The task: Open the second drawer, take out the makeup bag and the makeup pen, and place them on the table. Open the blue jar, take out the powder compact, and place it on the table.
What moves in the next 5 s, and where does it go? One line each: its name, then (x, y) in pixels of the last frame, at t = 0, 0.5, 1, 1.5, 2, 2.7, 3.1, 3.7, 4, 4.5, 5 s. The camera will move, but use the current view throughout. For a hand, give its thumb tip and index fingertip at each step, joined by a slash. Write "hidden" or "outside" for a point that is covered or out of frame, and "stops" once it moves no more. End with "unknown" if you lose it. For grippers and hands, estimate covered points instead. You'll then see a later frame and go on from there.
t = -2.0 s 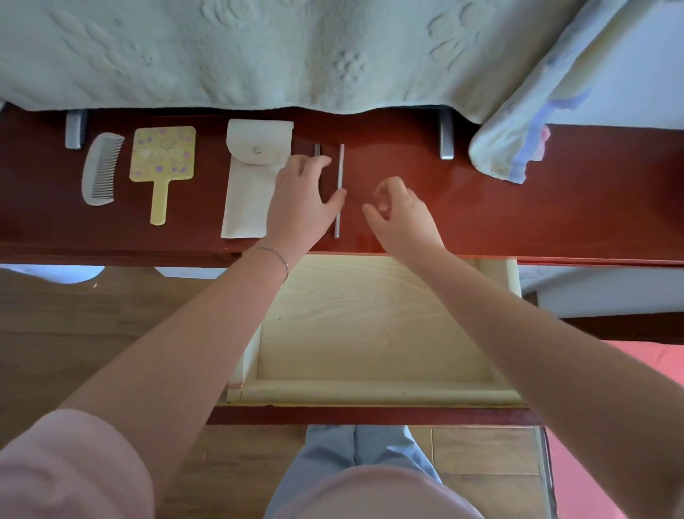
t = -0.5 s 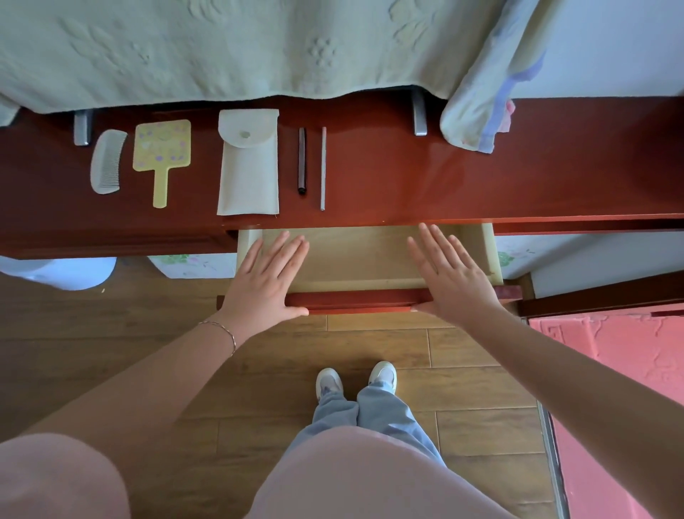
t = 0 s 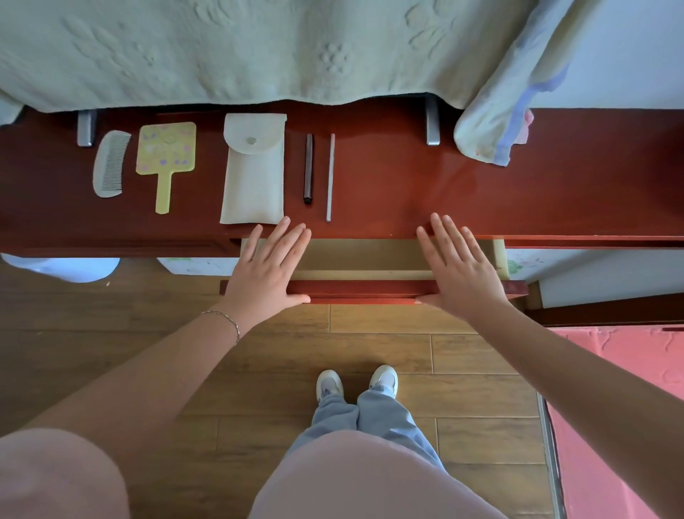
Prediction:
wooden drawer with red front: (372, 270) (373, 262) (370, 253) (369, 250) (370, 252) hidden hidden hidden hidden hidden hidden
left hand: (303, 301)/(301, 232) (304, 274)/(304, 226) (303, 249)/(307, 227) (293, 240)/(307, 229) (309, 246)/(311, 229) (596, 267)/(604, 225) outside outside outside outside outside
right hand: (419, 305)/(427, 228) (420, 281)/(425, 223) (429, 251)/(425, 225) (447, 241)/(421, 227) (435, 251)/(423, 224) outside outside outside outside outside outside

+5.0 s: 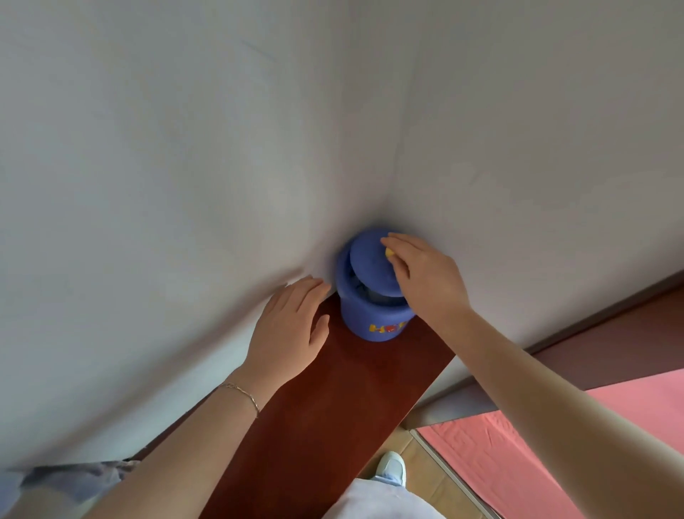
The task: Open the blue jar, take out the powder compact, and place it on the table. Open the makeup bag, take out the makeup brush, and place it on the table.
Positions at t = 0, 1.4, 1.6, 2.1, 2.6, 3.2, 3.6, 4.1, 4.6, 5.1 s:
blue jar lid with yellow knob: (377, 262) (465, 272) (455, 272) (402, 265) (377, 270) (374, 273) (381, 276) (381, 276) (381, 276) hidden
round white powder compact: hidden (397, 290) (393, 281) (336, 291) (288, 384) (289, 396) (292, 387) stops
left hand: (323, 315)/(323, 288) (398, 263)/(394, 282) (400, 254)/(399, 261) (314, 269)/(325, 255) (267, 364)/(275, 353) (263, 380)/(269, 371) (266, 389)/(262, 370) (205, 489)/(189, 448) outside outside
right hand: (395, 250)/(383, 232) (495, 266)/(484, 240) (481, 264)/(471, 241) (423, 256)/(413, 237) (390, 259)/(381, 244) (386, 267)/(376, 248) (379, 283)/(372, 257) (278, 475)/(270, 420) outside/(230, 505) outside

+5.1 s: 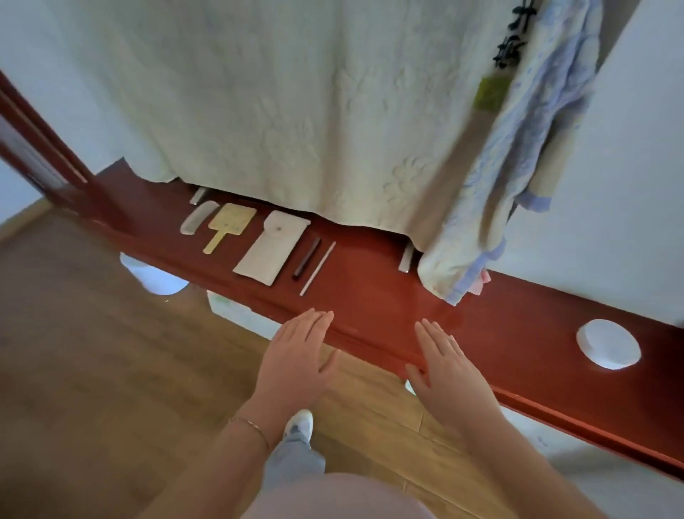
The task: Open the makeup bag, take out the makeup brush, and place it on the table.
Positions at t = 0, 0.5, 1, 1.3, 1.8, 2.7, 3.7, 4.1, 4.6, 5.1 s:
white makeup bag: (273, 247) (273, 247) (273, 247) (271, 248) (265, 245) (238, 241) (232, 248) (233, 256) (214, 247) (227, 248)
makeup brush in clear sleeve: hidden hidden hidden hidden hidden hidden (179, 143) (204, 162) (217, 185) (204, 175)
left hand: (338, 351)/(328, 321) (260, 290)/(257, 267) (251, 250)/(251, 234) (255, 243)/(260, 240) (252, 236)/(258, 242) (222, 228)/(226, 235) (219, 231)/(222, 239) (216, 241)/(220, 248) (191, 240)/(200, 245) (203, 241)/(211, 244)
right hand: (404, 355)/(417, 311) (294, 294)/(305, 262) (251, 245)/(266, 223) (249, 253)/(264, 232) (262, 249)/(268, 232) (285, 194)/(284, 204) (259, 216)/(269, 217) (302, 202)/(300, 208) (297, 207)/(301, 215) (288, 207)/(288, 214)

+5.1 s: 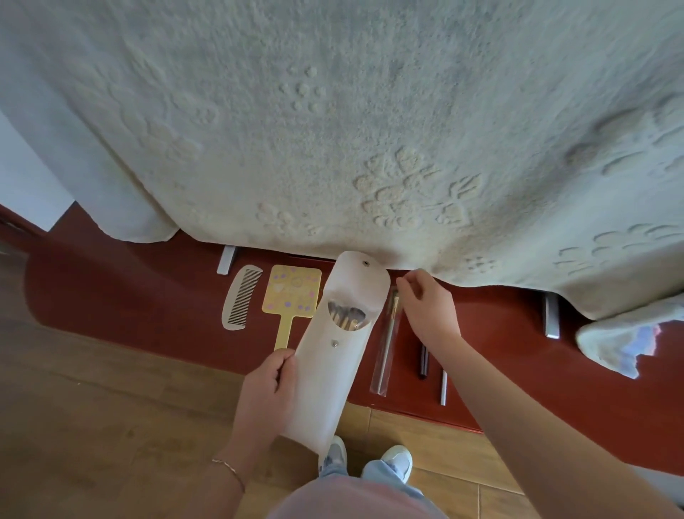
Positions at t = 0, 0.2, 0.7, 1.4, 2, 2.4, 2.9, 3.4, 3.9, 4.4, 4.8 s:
white makeup bag: (330, 362) (337, 359) (358, 363) (320, 361) (342, 362) (350, 363) (347, 365) (353, 356) (359, 355) (351, 364) (336, 342)
makeup brush in clear sleeve: (387, 341) (402, 314) stops
makeup brush in clear sleeve: hidden hidden (418, 317) (420, 344) (424, 328) stops
left hand: (291, 357)/(302, 358) (302, 350)/(310, 350) (320, 351)/(336, 358) (282, 358)/(292, 359) (305, 354)/(314, 353) (315, 352)/(324, 352) (313, 345)/(326, 352) (317, 343)/(330, 349) (352, 324)/(353, 323) (346, 327)/(345, 328) (339, 306)/(318, 301)
right hand: (399, 279)/(399, 288) (365, 312)/(375, 300) (411, 296)/(414, 296) (423, 287)/(422, 286) (400, 277)/(400, 270) (404, 277)/(394, 265) (369, 341)/(357, 327) (362, 317)/(404, 285) (357, 320)/(361, 314) (348, 331)/(351, 318) (359, 324)/(363, 303)

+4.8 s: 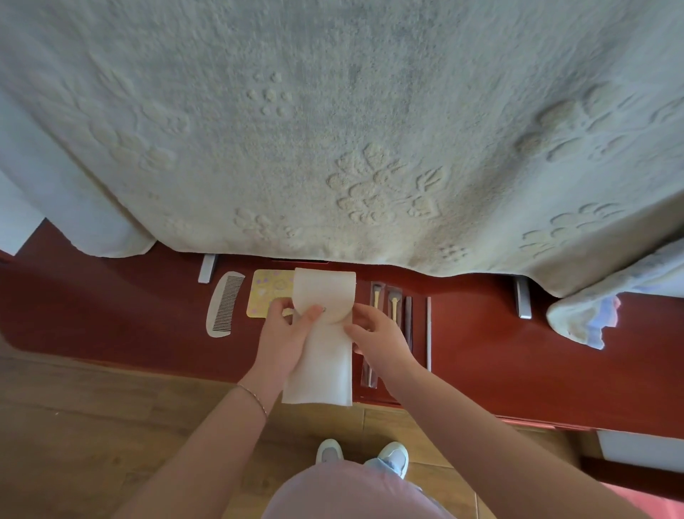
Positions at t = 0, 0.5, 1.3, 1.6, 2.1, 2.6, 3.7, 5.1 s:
white makeup bag: (322, 338) (341, 324) (335, 320) stops
dark makeup pen: (408, 323) (408, 323) (408, 323) (409, 321) (418, 321) (452, 331) (445, 317) (439, 337)
thin pale pink makeup pencil: (429, 340) (429, 340) (429, 340) (429, 340) (429, 340) (429, 340) (429, 340) (450, 332)
dark pen cap: hidden hidden hidden hidden hidden (419, 301) (410, 304) (417, 318)
left hand: (322, 303)/(301, 300) (332, 296)/(323, 292) (346, 319)/(348, 291) (391, 383)/(400, 352) (399, 386)/(403, 351) (424, 305)/(439, 314) (419, 301)/(411, 290) (418, 323)/(417, 311)
right hand: (343, 319)/(345, 299) (361, 327)/(361, 311) (400, 320)/(395, 317) (411, 323)/(417, 326) (414, 328)/(423, 336) (428, 331)/(421, 333) (426, 325)/(438, 325) (448, 337)/(454, 336)

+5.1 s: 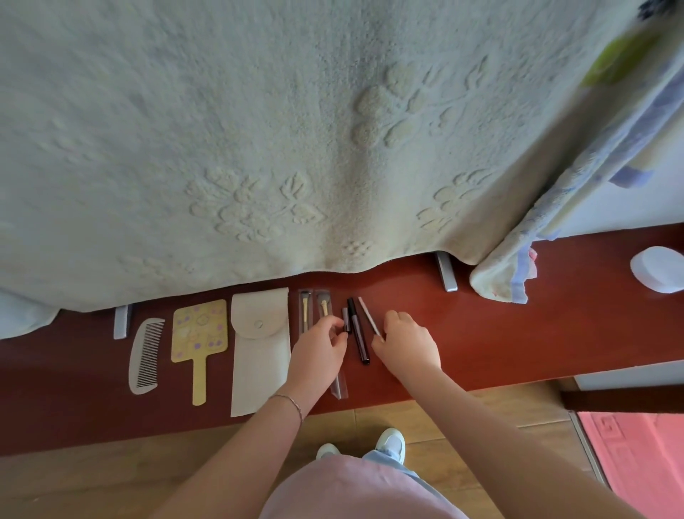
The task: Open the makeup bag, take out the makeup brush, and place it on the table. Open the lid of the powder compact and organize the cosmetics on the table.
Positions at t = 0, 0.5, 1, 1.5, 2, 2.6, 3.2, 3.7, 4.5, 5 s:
thin pale pink makeup pencil: (374, 326) (376, 351) (394, 347) (419, 353) (395, 329) (390, 327) (381, 314) stops
pale pink pencil cap: hidden (356, 307) (368, 304) (353, 296) (374, 319) (374, 323) (359, 317) stops
left hand: (344, 325)/(343, 312) (350, 299)/(361, 307) (359, 291)/(370, 296) (349, 281)/(355, 294) (373, 301)/(373, 298) (375, 304)/(373, 303) (455, 345)/(451, 320) (589, 367)/(581, 338) (651, 276)/(642, 252) (678, 246)/(639, 235)
right hand: (379, 330)/(387, 327) (369, 340)/(358, 341) (381, 332)/(373, 342) (411, 344)/(410, 352) (389, 319)/(397, 313) (383, 317)/(394, 310) (537, 367)/(555, 337) outside outside outside

